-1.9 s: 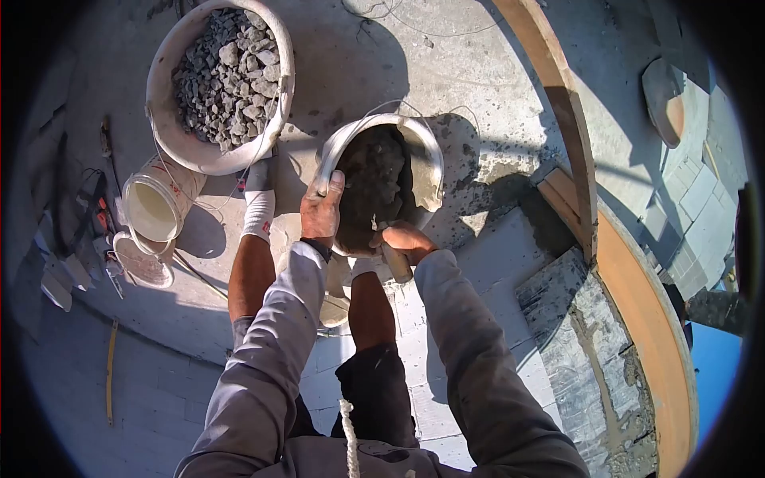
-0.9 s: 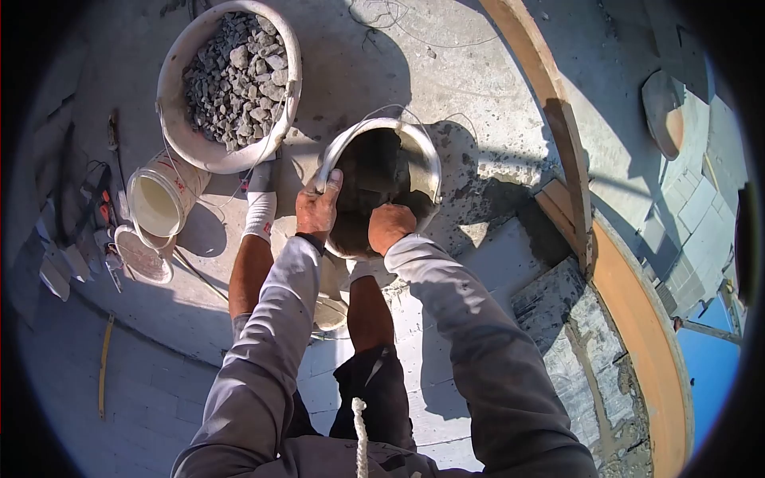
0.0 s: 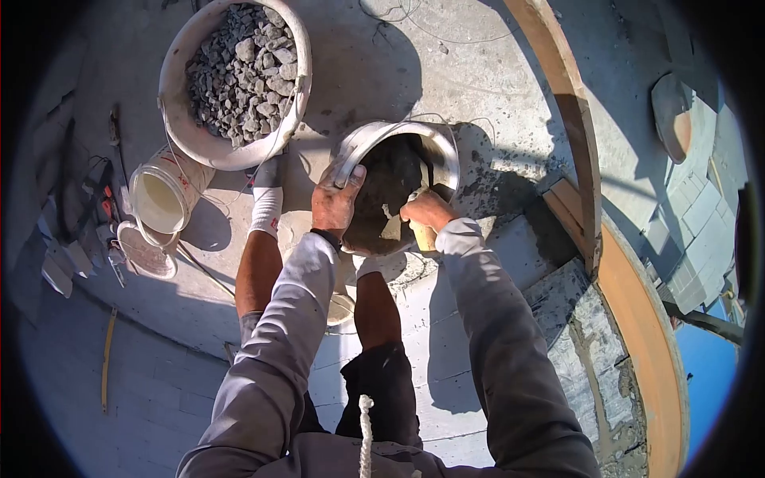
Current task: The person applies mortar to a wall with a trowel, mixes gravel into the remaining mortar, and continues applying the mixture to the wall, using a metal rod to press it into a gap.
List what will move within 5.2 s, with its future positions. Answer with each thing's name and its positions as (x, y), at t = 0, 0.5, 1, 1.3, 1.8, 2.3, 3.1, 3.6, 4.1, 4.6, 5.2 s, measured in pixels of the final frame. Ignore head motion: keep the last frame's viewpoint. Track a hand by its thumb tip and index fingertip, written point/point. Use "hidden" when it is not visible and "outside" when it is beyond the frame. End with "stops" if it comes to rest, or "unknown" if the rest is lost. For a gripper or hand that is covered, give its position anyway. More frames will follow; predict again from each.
wooden-handled trowel: (404, 213) (401, 218) (350, 222) (378, 208) (403, 200) (420, 166) (410, 199) (411, 170) (407, 212) (368, 235) (436, 197)
left hand: (363, 169)/(354, 159) (362, 166)/(353, 153) (341, 156)/(336, 159) (351, 156)/(342, 162) (365, 165)/(352, 159) (366, 165)/(355, 156) (363, 166)/(356, 160) (359, 169)/(353, 161) (355, 170)/(350, 161) (338, 168)/(336, 160) (354, 180)/(336, 169)
right hand: (408, 215)/(413, 211) (396, 232)/(401, 228) (338, 222)/(341, 225) (370, 218)/(379, 210) (421, 230)/(422, 219) (418, 201)/(421, 196) (401, 247)/(409, 239) (405, 200)/(411, 193) (412, 263)/(416, 260) (359, 230)/(356, 236) (419, 263)/(433, 250)

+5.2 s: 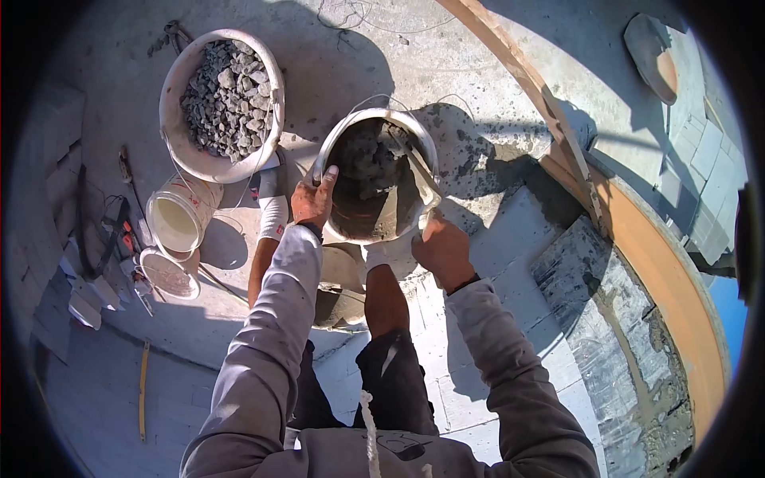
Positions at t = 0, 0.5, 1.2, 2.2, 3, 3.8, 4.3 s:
white mortar bucket: (377, 176) (391, 179) (414, 424) outside (599, 414) (653, 358) (617, 336)
wooden-handled trowel: (418, 173) (412, 205) (423, 344) hidden hidden hidden hidden
left hand: (337, 169)/(323, 166) (348, 196)/(334, 192) (359, 464)/(348, 433) outside outside/(552, 466) (624, 455)/(624, 447) outside/(534, 429)
right hand: (413, 238)/(426, 224) (420, 263)/(431, 247) (405, 398)/(415, 376) outside unknown

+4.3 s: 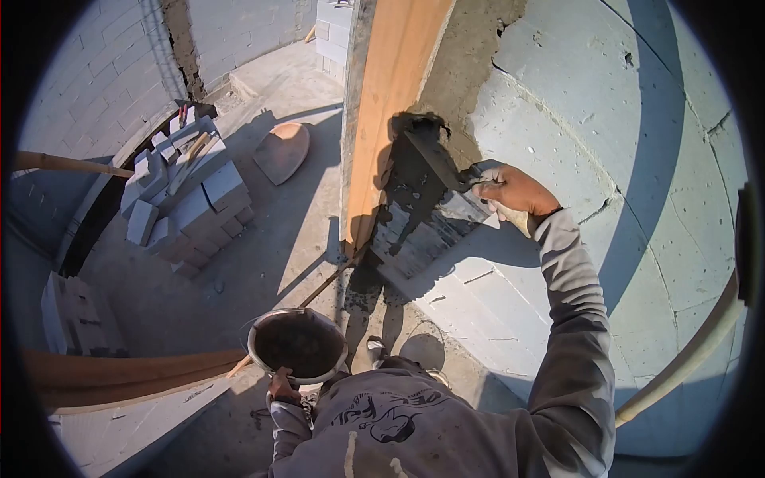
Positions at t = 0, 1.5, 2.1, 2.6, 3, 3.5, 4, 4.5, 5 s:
white mortar bucket: (298, 345) (305, 354) (335, 344) (354, 344) (345, 346) (338, 341) (341, 331) (344, 323) (338, 328)
wooden-handled trowel: (452, 174) (406, 268) (385, 305) (355, 322) (357, 347) (395, 324) (476, 206) (441, 198) (443, 173)
left hand: (300, 390)/(287, 372) (312, 396)/(299, 381) (330, 376)/(326, 370) (353, 374)/(347, 373) (345, 378)/(346, 385) (333, 373)/(333, 379) (329, 359)/(328, 362) stops
right hand: (476, 196)/(482, 200) (463, 266)/(462, 248) (422, 298)/(409, 282) (368, 328)/(364, 322) (383, 338)/(373, 329) (426, 326)/(419, 308) (492, 218)/(492, 219) (468, 219)/(475, 204) (462, 194)/(474, 188)

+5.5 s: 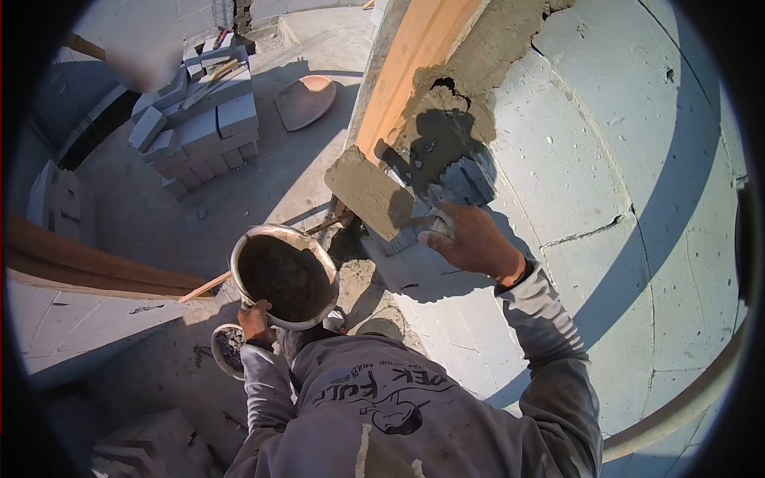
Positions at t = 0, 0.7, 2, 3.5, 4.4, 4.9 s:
white mortar bucket: (285, 276) (283, 281) (302, 283) (288, 267) (284, 268) (272, 277)
wooden-handled trowel: (382, 202) (340, 253) (320, 265) (455, 133) (501, 88) (376, 228)
left hand: (265, 304)/(265, 307) (271, 314)/(271, 314) (287, 312)/(279, 311) (268, 296)/(266, 300) (264, 294)/(264, 301) (252, 303)/(252, 308)
right hand: (434, 229)/(448, 204) (377, 260)/(375, 241) (350, 279)/(349, 262) (472, 154)/(486, 155) (517, 132)/(539, 127) (433, 250)/(437, 231)

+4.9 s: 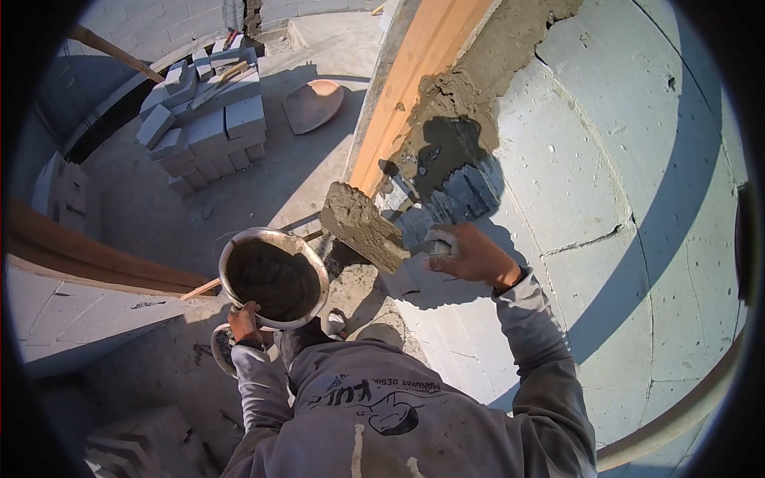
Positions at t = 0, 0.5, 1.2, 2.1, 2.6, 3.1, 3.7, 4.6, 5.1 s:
white mortar bucket: (274, 278) (269, 277) (277, 279) (277, 275) (276, 277) (290, 290) (271, 275) (255, 272) (259, 272)
wooden-handled trowel: (377, 233) (437, 209) (446, 139) (395, 232) (436, 191) (468, 184) (473, 124) (483, 142) (454, 149)
left hand: (253, 304)/(252, 308) (251, 307)/(251, 308) (258, 306)/(256, 309) (258, 302)/(257, 306) (257, 303)/(257, 307) (266, 310)/(263, 311) (249, 284)/(244, 287) (233, 281)/(230, 282) (235, 281)/(233, 283)
right hand: (433, 256)/(437, 238) (450, 236)/(457, 239) (464, 165)/(478, 159) (454, 265)/(459, 237) (461, 227)/(464, 218) (462, 241)/(478, 226) (478, 174)/(497, 167) (466, 188)/(488, 185) (447, 194)/(468, 182)

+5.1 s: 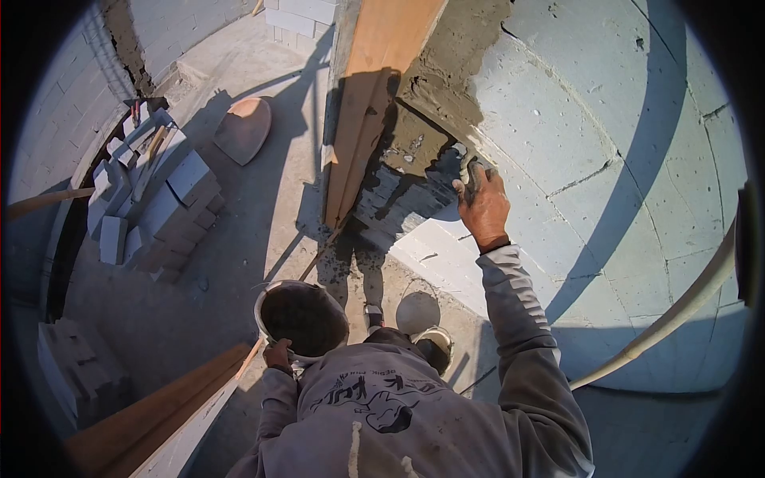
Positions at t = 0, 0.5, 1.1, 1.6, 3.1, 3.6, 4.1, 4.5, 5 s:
white mortar bucket: (302, 320) (303, 317) (313, 313) (309, 316) (324, 304) (350, 296) (335, 307) (297, 324) (280, 330)
wooden-handled trowel: (448, 140) (441, 131) (448, 120) (459, 117) (416, 190) (427, 175) (413, 141) (445, 103) (365, 249)
left hand: (287, 342)/(285, 344) (290, 339)/(287, 341) (299, 335)/(296, 339) (299, 338)/(296, 341) (319, 329)/(314, 329) (343, 324)/(338, 324) (334, 335)/(328, 336) (305, 355)/(303, 353) (283, 360)/(281, 362)
right hand: (459, 185)/(474, 167) (454, 179)/(465, 162) (458, 170)/(472, 149) (473, 170)/(489, 154) (432, 242)/(441, 216) (427, 234)/(429, 217) (423, 180)/(429, 177) (458, 149)/(456, 155) (376, 283)/(378, 262)

